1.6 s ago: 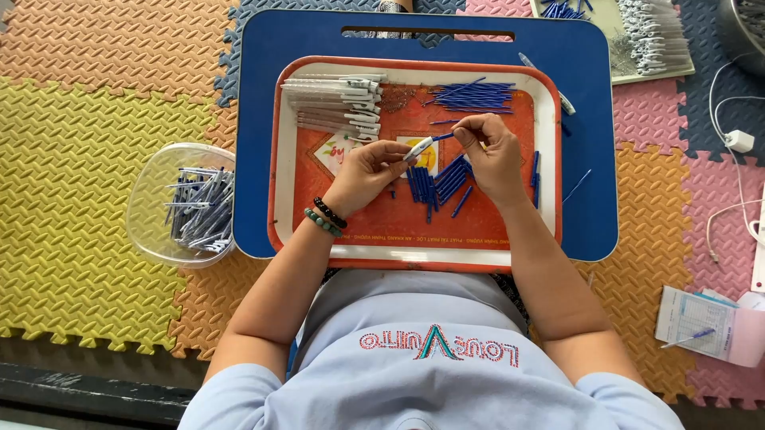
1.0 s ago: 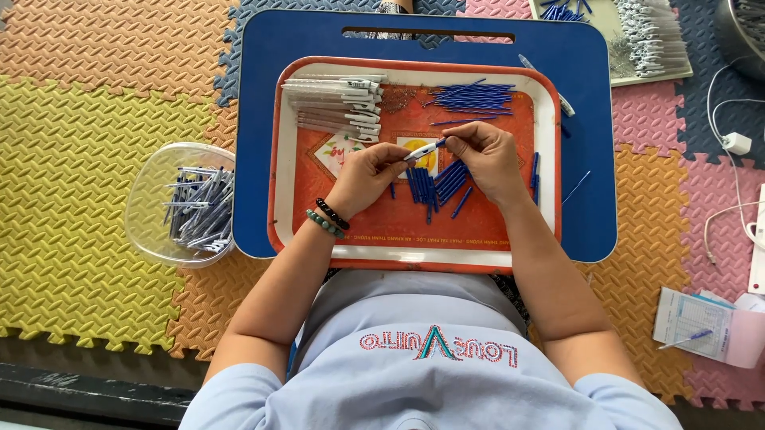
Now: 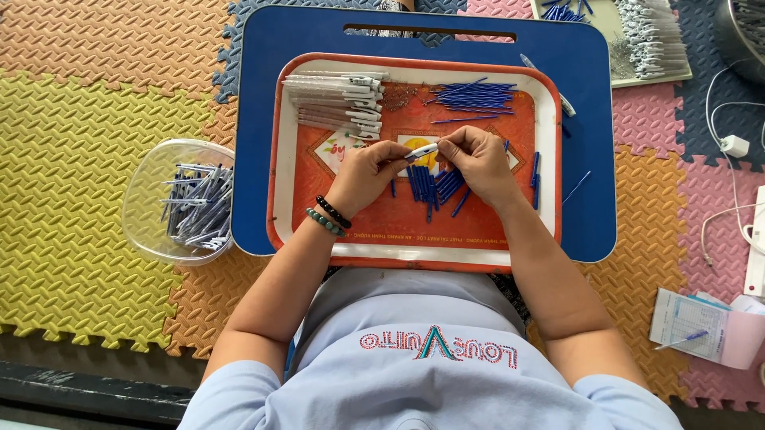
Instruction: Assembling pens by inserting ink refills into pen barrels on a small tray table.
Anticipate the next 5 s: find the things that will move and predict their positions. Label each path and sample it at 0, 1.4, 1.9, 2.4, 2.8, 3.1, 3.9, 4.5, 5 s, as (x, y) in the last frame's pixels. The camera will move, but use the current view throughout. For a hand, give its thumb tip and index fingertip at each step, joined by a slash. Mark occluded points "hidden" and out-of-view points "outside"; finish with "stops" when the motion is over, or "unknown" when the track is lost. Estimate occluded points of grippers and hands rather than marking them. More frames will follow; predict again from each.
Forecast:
clear pen barrel with white clip: hidden hidden (350, 83) (353, 90) (411, 143) (408, 149) (409, 146) (407, 151) (394, 161)
thin blue ink refill: (460, 118) (460, 118) (460, 118) (460, 118) (457, 128) (455, 135) (452, 146) (440, 140) (426, 146)
left hand: (405, 163)/(407, 152) (303, 122)/(307, 109) (346, 109)/(351, 88) (355, 110)/(359, 95) (406, 152)/(411, 137) (406, 158)/(409, 145) (400, 154)/(407, 139) (401, 159)/(404, 145) (386, 172)/(388, 162)
right hand: (439, 142)/(438, 143) (423, 104)/(426, 100) (425, 118)/(427, 113) (443, 115)/(444, 109) (437, 128)/(435, 125) (431, 137)/(430, 137) (459, 139)/(462, 134) (452, 131)/(455, 129) (528, 149)/(526, 131)

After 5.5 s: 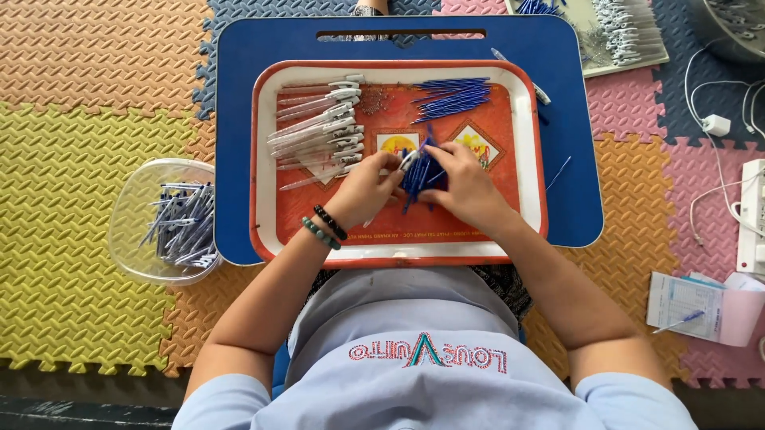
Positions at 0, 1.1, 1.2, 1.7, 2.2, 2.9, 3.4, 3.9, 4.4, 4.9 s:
clear pen barrel with white clip: (404, 165) (374, 140) (375, 140) (377, 142) (388, 147) (396, 151) (394, 149) (394, 149) (398, 151) (400, 145)
bunch of blue pen plungers: (421, 173) (403, 146) stops
blue pen plunger: hidden (399, 112) (399, 112) (402, 113) (410, 133) (416, 138) (417, 136) (417, 134) (413, 143) hidden
left hand: (399, 173)/(400, 164) (372, 142)/(374, 126) (373, 144)/(372, 125) (376, 150)/(375, 126) (381, 157)/(387, 140) (383, 159)/(392, 144) (381, 159)/(390, 145) (381, 158)/(392, 144) (381, 159)/(391, 145) (381, 161)/(386, 149)
right hand: (419, 201)/(425, 146) (542, 122)/(547, 114) (528, 105)/(530, 99) (423, 124)/(425, 118) (419, 130)/(417, 128) (423, 129)/(431, 120) (427, 127)/(427, 128) (432, 125)/(427, 125) (419, 136)/(418, 137) (422, 129)/(419, 138)

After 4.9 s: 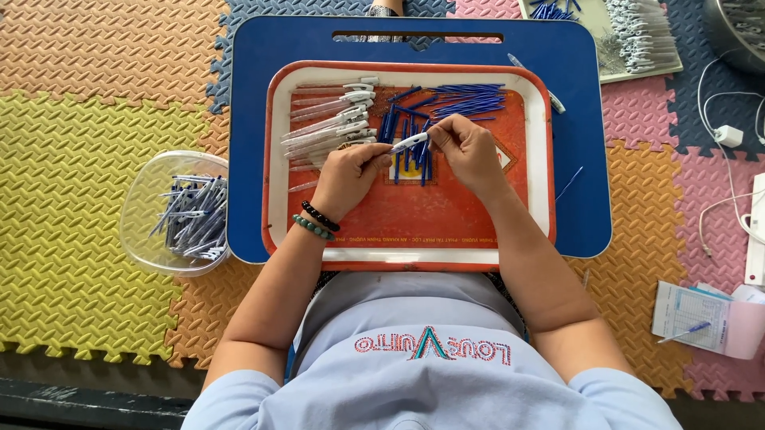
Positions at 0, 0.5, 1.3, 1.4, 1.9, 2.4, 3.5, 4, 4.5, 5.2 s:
clear pen barrel with white clip: (408, 143) (409, 146) (362, 120) (297, 112) hidden hidden hidden hidden hidden hidden
clear pen barrel with white clip: hidden hidden (340, 173) (340, 173) (340, 173) (340, 170) (394, 142) (395, 142) (392, 140) (389, 138)
left hand: (388, 159)/(393, 146) (388, 160)/(394, 150) (341, 137)/(347, 127) (282, 131)/(287, 121) (173, 191)/(166, 183) (325, 173)/(328, 162) (374, 155)/(381, 143) stops
right hand: (430, 128)/(427, 136) (429, 124)/(431, 146) (457, 101)/(448, 109) (457, 102)/(453, 103) (414, 106)/(414, 100) (409, 112)/(415, 110) (418, 133)/(417, 127) (418, 136)/(417, 128) (440, 124)/(437, 120) (453, 120)/(458, 121)

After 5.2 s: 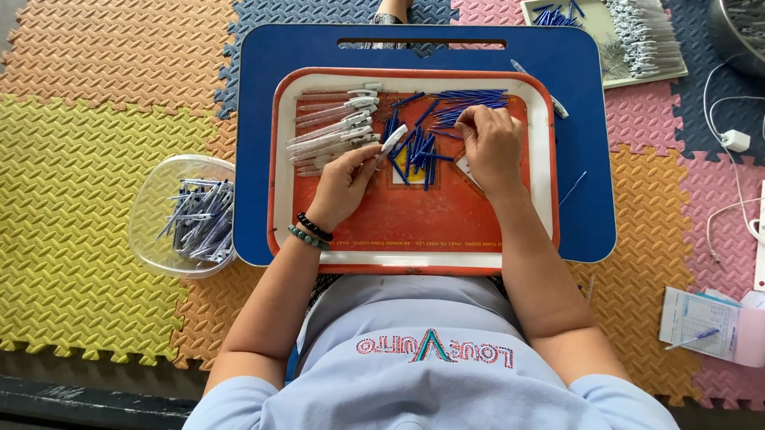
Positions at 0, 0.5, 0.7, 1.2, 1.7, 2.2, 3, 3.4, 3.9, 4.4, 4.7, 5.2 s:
clear pen barrel with white clip: (390, 143) (391, 144) (393, 145) (403, 157) (379, 137) (395, 148) (404, 156) stops
thin blue ink refill: (449, 125) (447, 125) (431, 131) (427, 141) hidden hidden hidden hidden hidden hidden hidden hidden
blue pen plunger: (436, 155) (436, 155) (436, 155) (436, 155) (434, 154) (428, 132) (431, 139) (429, 144) hidden hidden hidden hidden
left hand: (375, 161)/(384, 148) (374, 162)/(384, 149) (376, 164)/(386, 150) (379, 170)/(395, 158) (369, 156)/(380, 142) (378, 164)/(389, 153) (380, 173)/(391, 162) stops
right hand: (455, 124)/(460, 125) (449, 126)/(451, 127) (440, 129)/(441, 130) (434, 134)/(435, 135) (439, 162)/(442, 148) (435, 137)/(433, 132) (443, 131)/(441, 126) (436, 137)/(432, 133) (425, 146)/(423, 142) (421, 141)/(422, 153) (418, 137)/(421, 155) (418, 134)/(428, 164)

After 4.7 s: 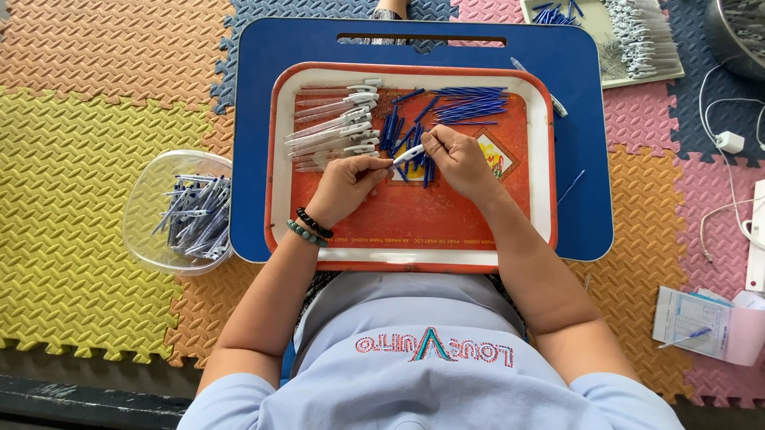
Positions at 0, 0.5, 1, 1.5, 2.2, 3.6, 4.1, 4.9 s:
clear pen barrel with white clip: (406, 155) (408, 155) (288, 115) hidden hidden hidden hidden hidden
clear pen barrel with white clip: hidden hidden (343, 161) (343, 161) (376, 150) (383, 137) stops
thin blue ink refill: hidden hidden hidden hidden hidden (453, 123) (431, 126) (388, 140)
left hand: (383, 172)/(391, 162) (384, 171)/(392, 162) (275, 141)/(281, 124) (195, 181)/(190, 167) (360, 162)/(360, 155) (375, 159)/(372, 147) stops
right hand: (418, 135)/(421, 153) (418, 132)/(427, 162) (442, 107)/(442, 108) (407, 95)/(408, 92) (435, 125)/(437, 124) (466, 122)/(465, 120) (441, 126)/(443, 127) (433, 131)/(427, 125)

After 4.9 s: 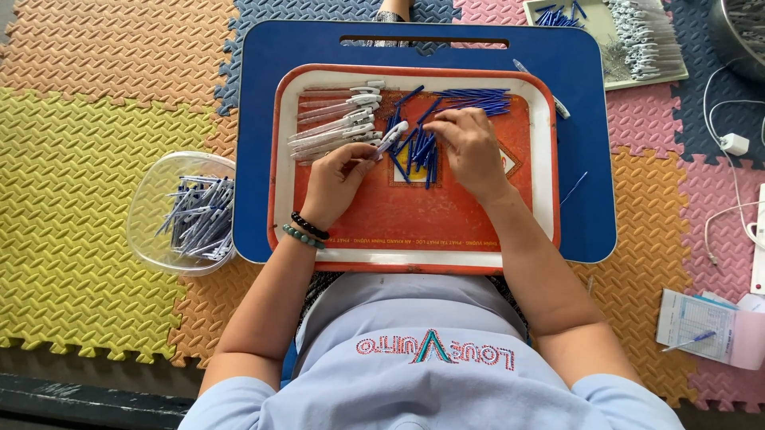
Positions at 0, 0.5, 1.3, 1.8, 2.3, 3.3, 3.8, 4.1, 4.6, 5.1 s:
clear pen barrel with white clip: (387, 141) (390, 143) (391, 149) (393, 151) (400, 154) (404, 153) (335, 117) (184, 149) hidden hidden
clear pen barrel with white clip: hidden hidden hidden hidden hidden hidden hidden (334, 103) (335, 107) (374, 131)
left hand: (373, 162)/(378, 149) (372, 161)/(377, 150) (372, 162)/(375, 156) (372, 161)/(373, 158) (375, 163)/(380, 163) (378, 164)/(384, 162) (315, 136)/(321, 129) (181, 179)/(177, 169) (302, 133)/(304, 121) (353, 139)/(359, 131)
right hand: (434, 132)/(427, 126) (437, 129)/(435, 128) (442, 131)/(443, 127) (436, 137)/(436, 136) (422, 149)/(422, 144) (427, 131)/(434, 164) (434, 127)/(435, 128) (434, 91)/(433, 87) (423, 97)/(429, 94) (439, 123)/(440, 121)

